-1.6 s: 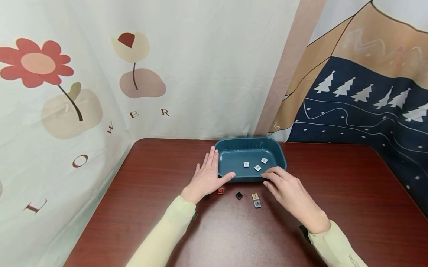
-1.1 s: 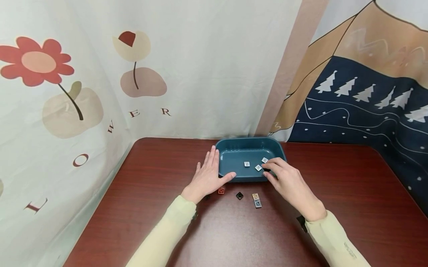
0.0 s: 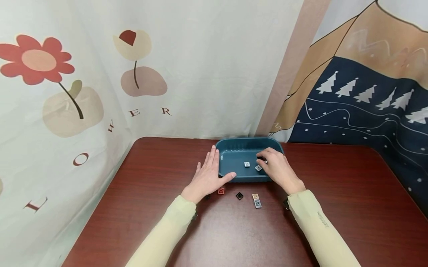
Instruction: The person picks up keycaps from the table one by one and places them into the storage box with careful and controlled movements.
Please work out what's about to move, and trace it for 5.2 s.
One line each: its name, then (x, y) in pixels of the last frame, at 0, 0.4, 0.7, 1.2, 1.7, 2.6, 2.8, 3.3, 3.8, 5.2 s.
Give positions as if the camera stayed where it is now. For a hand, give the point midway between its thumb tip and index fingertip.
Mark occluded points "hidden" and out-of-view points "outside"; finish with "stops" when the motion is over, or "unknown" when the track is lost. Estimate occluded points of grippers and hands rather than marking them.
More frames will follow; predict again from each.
right hand: (252, 159) (250, 157) (249, 157) (250, 157) (249, 165) (247, 193) (249, 195) (252, 205) (251, 206) (256, 208)

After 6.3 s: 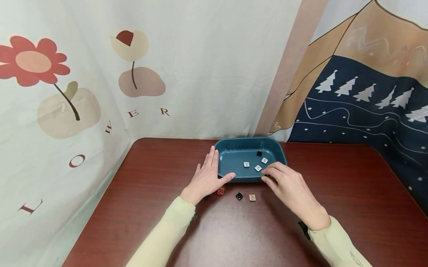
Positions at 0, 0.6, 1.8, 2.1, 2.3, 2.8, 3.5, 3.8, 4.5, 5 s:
gray keycap: (263, 175) (260, 161) (250, 161) (251, 162) (251, 162) (251, 171) stops
right hand: (257, 178) (253, 164) (243, 162) (243, 163) (243, 163) (244, 162) (242, 165) (240, 171) (236, 191) (235, 201)

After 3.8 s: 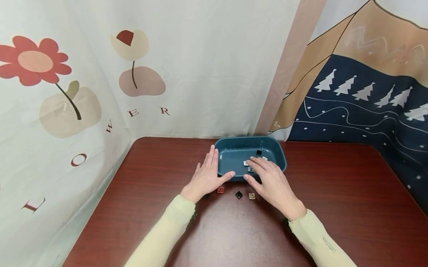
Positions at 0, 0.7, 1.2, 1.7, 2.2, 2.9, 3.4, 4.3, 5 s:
beige keycap: (252, 196) (252, 196) hidden hidden hidden hidden hidden (254, 205) (254, 188)
right hand: (240, 170) (236, 189) (234, 199) (236, 202) (239, 203) (245, 207) (247, 209) (249, 206) (250, 192)

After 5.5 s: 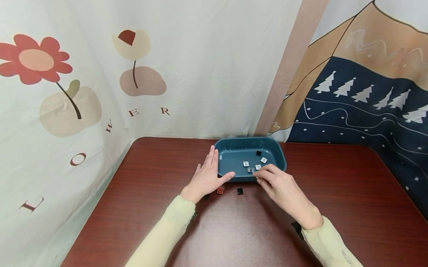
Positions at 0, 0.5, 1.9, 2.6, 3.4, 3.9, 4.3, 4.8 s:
beige keycap: (255, 177) (256, 165) stops
right hand: (250, 179) (249, 168) (245, 162) (248, 159) (260, 162) (265, 164) (267, 166) unknown

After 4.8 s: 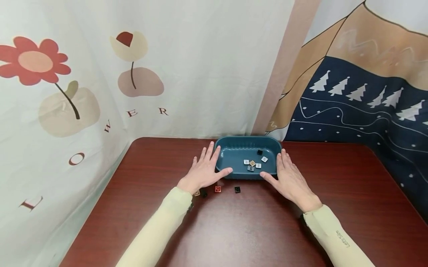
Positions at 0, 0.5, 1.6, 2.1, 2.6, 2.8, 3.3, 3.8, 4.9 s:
beige keycap: (197, 193) (197, 193) (197, 193) (199, 194) (201, 183) (208, 174) (228, 159) (235, 156) (236, 164)
left hand: (219, 157) (201, 162) (196, 197) (194, 197) (197, 186) (203, 177) (224, 161) (231, 158) (234, 154)

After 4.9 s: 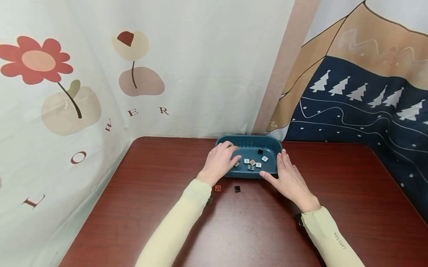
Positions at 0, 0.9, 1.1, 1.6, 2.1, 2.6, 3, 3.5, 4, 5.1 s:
black keycap: (204, 195) (204, 195) (204, 195) (204, 195) (204, 195) (205, 193) (204, 193) (207, 180) (220, 163) (232, 158)
left hand: (234, 153) (203, 170) (203, 177) (205, 192) (202, 198) (201, 198) (200, 197) (204, 183) (218, 165) (229, 159)

